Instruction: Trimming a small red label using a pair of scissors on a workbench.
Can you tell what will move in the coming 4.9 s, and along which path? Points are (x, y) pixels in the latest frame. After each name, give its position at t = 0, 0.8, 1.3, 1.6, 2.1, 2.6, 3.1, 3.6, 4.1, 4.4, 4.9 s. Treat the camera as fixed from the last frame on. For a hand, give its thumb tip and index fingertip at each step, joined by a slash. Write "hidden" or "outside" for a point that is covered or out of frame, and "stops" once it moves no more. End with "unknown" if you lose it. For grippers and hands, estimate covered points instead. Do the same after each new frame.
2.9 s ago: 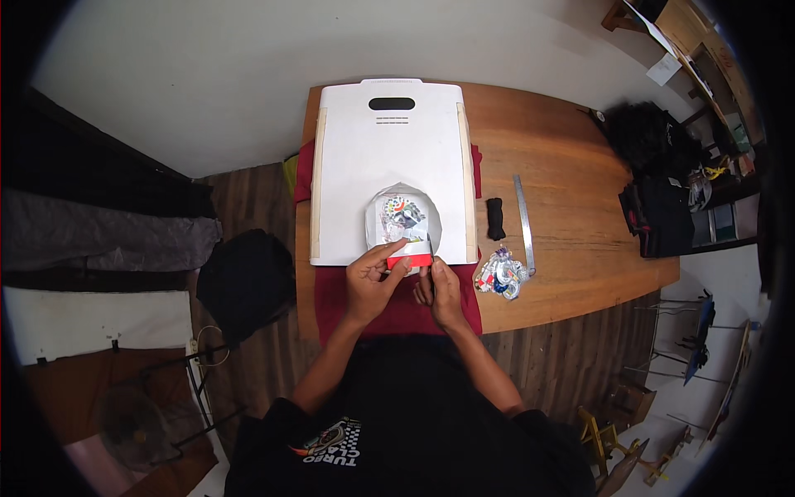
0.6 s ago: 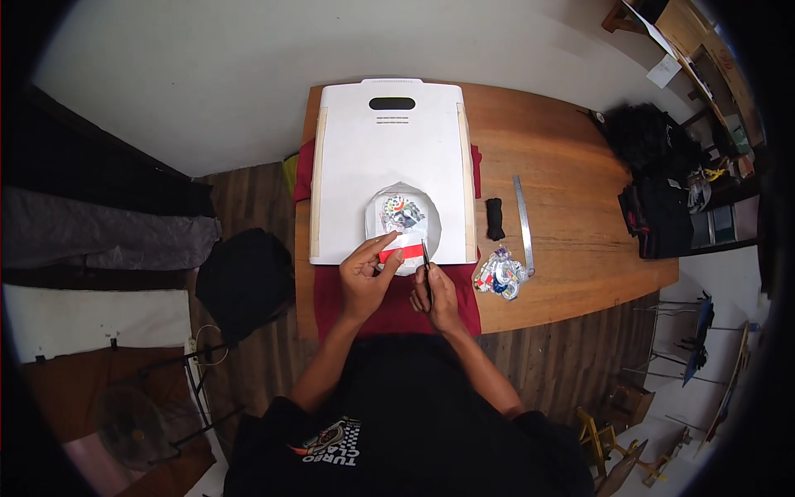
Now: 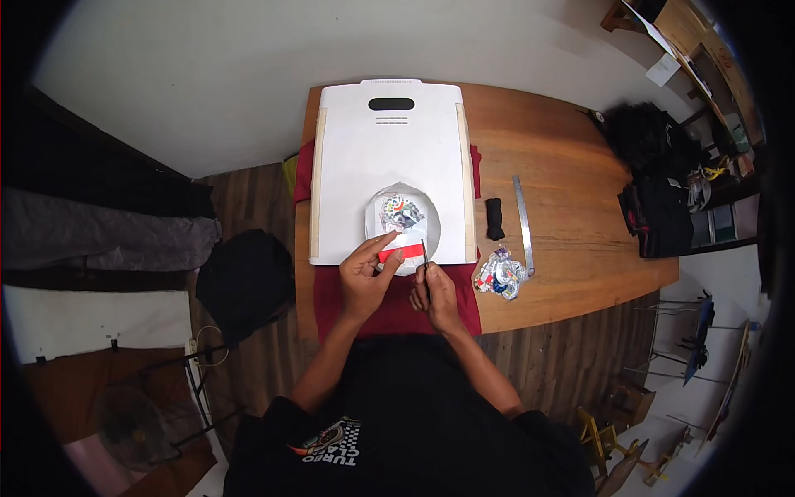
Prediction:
black-handled scissors: (426, 270) hidden hidden (427, 267) (427, 263) (429, 262) (430, 262) (433, 262) (434, 250) (421, 255) (422, 275)

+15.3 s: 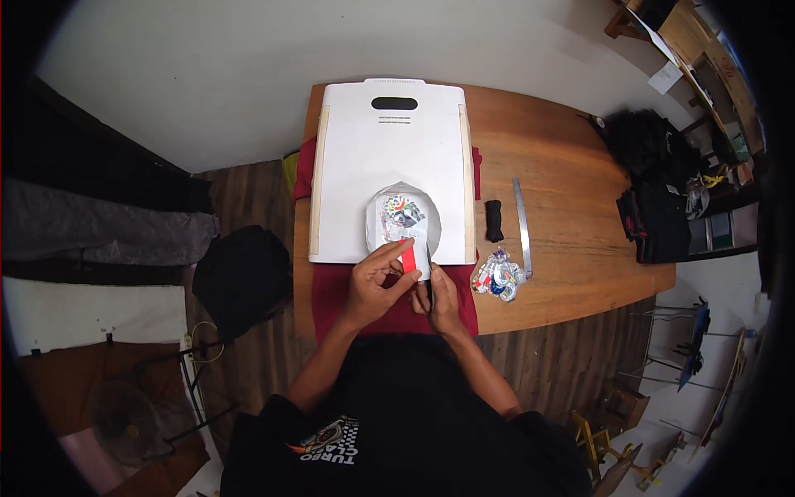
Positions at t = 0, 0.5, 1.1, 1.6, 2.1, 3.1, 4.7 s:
red and white label: (414, 258) (415, 260) (416, 262) (417, 262) (417, 263) (418, 265) (397, 248)
right hand: (433, 266)/(410, 277) (434, 265)/(410, 275) (434, 265)/(410, 274) (435, 264)/(412, 273) (435, 264)/(412, 274) (436, 264)/(412, 274) (423, 253)/(411, 255)

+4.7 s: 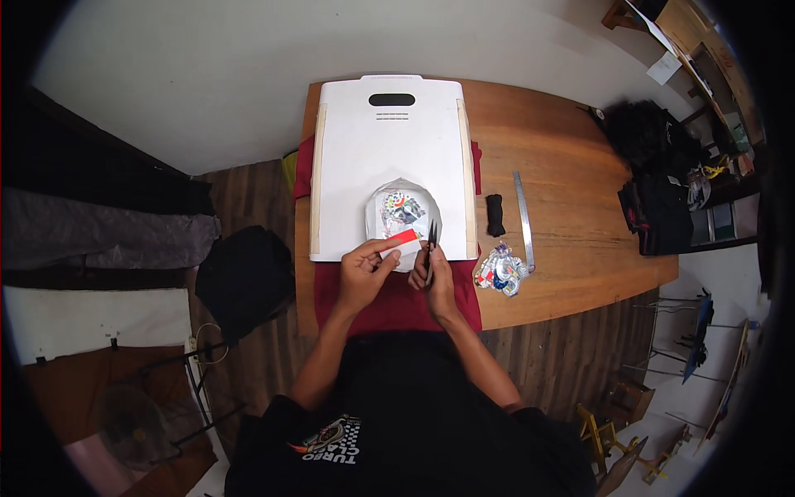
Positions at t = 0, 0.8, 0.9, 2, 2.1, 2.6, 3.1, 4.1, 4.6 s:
black-handled scissors: (431, 251) (421, 265) (421, 265) (423, 263) (423, 264) (424, 263) (425, 263) (428, 261) (426, 267)
right hand: (422, 249)/(411, 252) (426, 262)/(408, 275) (425, 262)/(408, 275) (427, 261)/(411, 276) (426, 262)/(411, 276) (427, 261)/(411, 276) (428, 259)/(412, 273) (431, 258)/(415, 272) (430, 265)/(413, 279)

